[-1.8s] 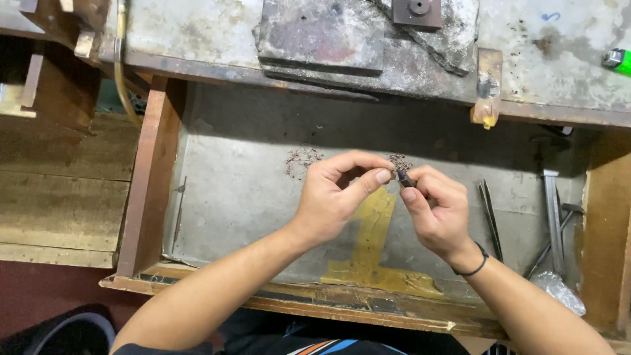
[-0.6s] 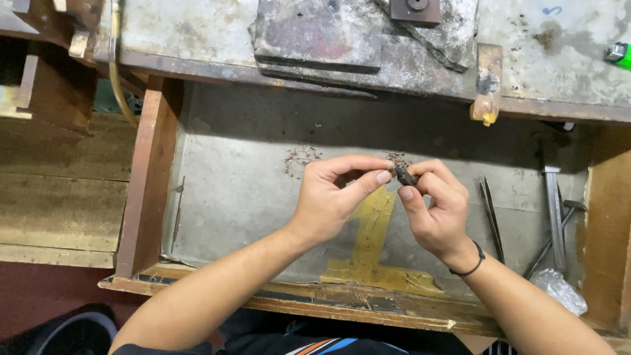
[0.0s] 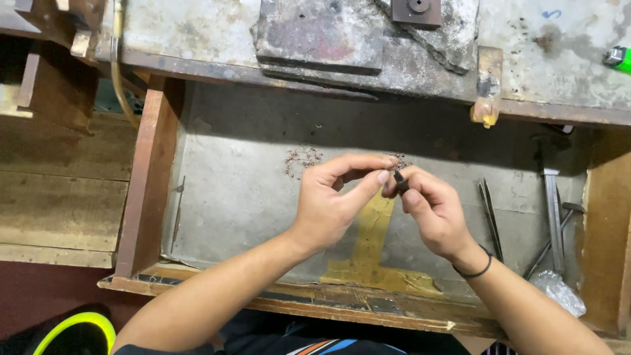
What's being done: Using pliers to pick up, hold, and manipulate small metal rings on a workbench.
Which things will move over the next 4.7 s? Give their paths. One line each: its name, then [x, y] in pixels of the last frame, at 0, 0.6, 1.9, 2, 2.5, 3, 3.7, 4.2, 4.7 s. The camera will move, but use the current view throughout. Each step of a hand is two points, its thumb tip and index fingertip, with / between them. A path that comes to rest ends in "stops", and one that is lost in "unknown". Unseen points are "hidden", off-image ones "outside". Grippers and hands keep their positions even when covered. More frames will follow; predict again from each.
small dark pliers: [402, 184] [403, 195] [405, 190] [405, 189] [408, 184] [403, 190] [403, 191] [401, 196] [405, 223]
small metal wire ring: [393, 171] [395, 174] [394, 172] [393, 171] [393, 171] [395, 175] [396, 174] [398, 179] [397, 206]
left hand: [391, 175]/[394, 162] [387, 175]/[393, 160] [386, 177]/[389, 163] [387, 177]/[388, 165] [387, 179]/[390, 168] [385, 177]/[391, 167] [392, 181]/[396, 169] [388, 183]/[396, 170] [392, 208]/[405, 196]
right hand: [403, 187]/[405, 212] [420, 194]/[390, 218] [412, 195]/[408, 219] [411, 192]/[405, 216] [405, 189]/[413, 210] [412, 193]/[389, 208] [410, 192]/[415, 215] [413, 191]/[406, 220] [417, 211]/[393, 247]

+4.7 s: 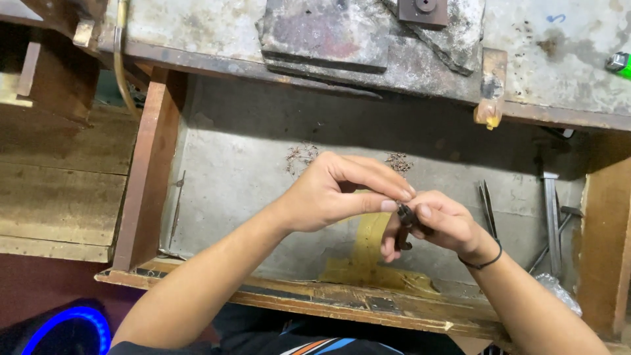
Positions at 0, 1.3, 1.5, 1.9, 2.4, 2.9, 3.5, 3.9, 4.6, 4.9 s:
small dark pliers: [406, 221] [405, 215] [404, 217] [403, 221] [401, 248] [403, 260] [375, 238] [361, 258] [360, 250] [367, 227]
small metal wire ring: [399, 203] [402, 209] [402, 210] [403, 213] [400, 240] [399, 252] hidden hidden hidden hidden
left hand: [396, 205]/[409, 193] [393, 214]/[406, 202] [395, 215]/[408, 204] [394, 214]/[408, 203] [395, 242]/[410, 232] [389, 251]/[404, 243] [389, 206]/[400, 195] [390, 176]/[400, 169] [341, 163]/[347, 158] [321, 176]/[324, 167]
right hand: [419, 209]/[394, 245] [412, 216]/[375, 218] [411, 220]/[377, 215] [410, 223]/[375, 222] [411, 245]/[394, 266] [405, 251]/[397, 277] [379, 238]/[391, 250] [359, 262]/[373, 259] [363, 256]/[375, 250] [368, 234]/[386, 230]

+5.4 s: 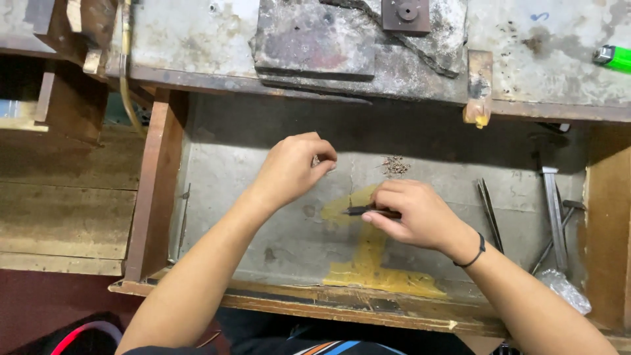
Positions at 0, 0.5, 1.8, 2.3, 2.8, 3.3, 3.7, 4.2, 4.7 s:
small dark pliers: [371, 211] [393, 179] [400, 182] [399, 182] [397, 180] stops
small metal wire ring: hidden [372, 156] [380, 176] [380, 175] [378, 168] [376, 167] [379, 163] [377, 166] [375, 169]
left hand: [329, 164]/[331, 163] [367, 167]/[369, 154] [375, 178]/[378, 167] [376, 177]/[376, 166] [373, 174]/[376, 154] [369, 171]/[371, 164] stops
right hand: [366, 216]/[385, 215] [390, 181]/[405, 195] [395, 186]/[411, 194] [393, 187]/[410, 199] [392, 182]/[408, 199] [390, 181]/[407, 198] [397, 174]/[409, 190] [392, 179]/[408, 193] [390, 178]/[408, 196]

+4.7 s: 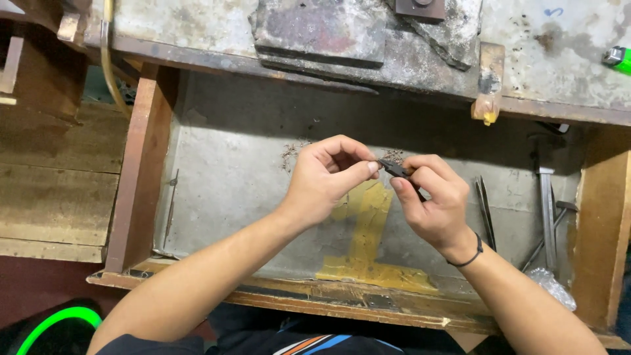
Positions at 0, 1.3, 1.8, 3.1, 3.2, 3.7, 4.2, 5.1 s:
small dark pliers: [401, 174] [400, 171] [403, 170] [408, 170] [408, 170] [410, 170] [431, 160] [427, 172]
small metal wire ring: [380, 165] [379, 160] [383, 161] [387, 161] [387, 161] [389, 163] [397, 173] [391, 178]
left hand: [376, 167]/[375, 159] [378, 169]/[378, 159] [379, 169]/[383, 154] [384, 172]/[385, 149] [383, 172]/[386, 149] [384, 174]/[386, 152] [382, 184]/[388, 134] [389, 181]/[394, 144]
right hand: [395, 175]/[412, 194] [398, 171]/[413, 192] [402, 171]/[414, 192] [405, 171]/[417, 192] [405, 170]/[418, 191] [406, 169]/[418, 189] [402, 170]/[401, 163] [392, 180]/[395, 174]

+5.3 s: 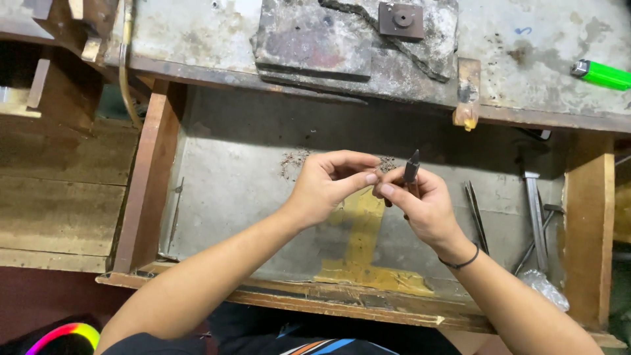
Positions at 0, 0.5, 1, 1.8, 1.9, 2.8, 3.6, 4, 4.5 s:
small dark pliers: [411, 176] [406, 175] [392, 172] [391, 176] [390, 176] [393, 171] [379, 185] [386, 183] [387, 181]
small metal wire ring: [380, 179] [377, 179] [376, 165] [378, 170] [377, 169] stops
left hand: [376, 178]/[379, 159] [374, 176]/[376, 162] [367, 168]/[369, 155] [373, 172]/[373, 158] [375, 171]/[376, 153] [372, 175]/[369, 155] [367, 173]/[371, 161] stops
right hand: [380, 185]/[382, 180] [377, 184]/[379, 181] [395, 172]/[400, 200] [387, 176]/[402, 204] [386, 175]/[401, 204] [388, 172]/[403, 190] [391, 191]/[377, 207] [400, 184]/[384, 207] [401, 183]/[398, 208]

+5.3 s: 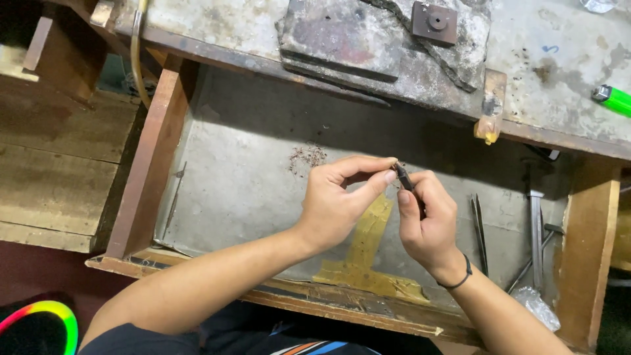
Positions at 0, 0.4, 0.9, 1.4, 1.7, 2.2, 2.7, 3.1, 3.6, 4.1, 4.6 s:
small dark pliers: [407, 183] [404, 185] [407, 184] [406, 183] [408, 185] [401, 192] [399, 209] [400, 225] [401, 230] stops
small metal wire ring: [395, 168] [397, 170] [395, 170] [395, 171] [399, 174] [395, 179] [396, 195] [396, 211] [394, 216] stops
left hand: [392, 174]/[394, 160] [399, 181]/[402, 168] [391, 177]/[394, 165] [390, 177]/[393, 166] [394, 180]/[397, 169] [396, 183]/[403, 172] [392, 196]/[401, 184] [391, 212]/[401, 203] [390, 220]/[404, 211] stops
right hand: [405, 187]/[408, 210] [412, 190]/[408, 217] [407, 189]/[411, 209] [405, 190]/[410, 208] [403, 188]/[408, 206] [407, 198]/[408, 219] [406, 213]/[411, 233] [406, 230]/[418, 245] [412, 233]/[421, 250] [408, 236]/[421, 250] [406, 235]/[423, 253]

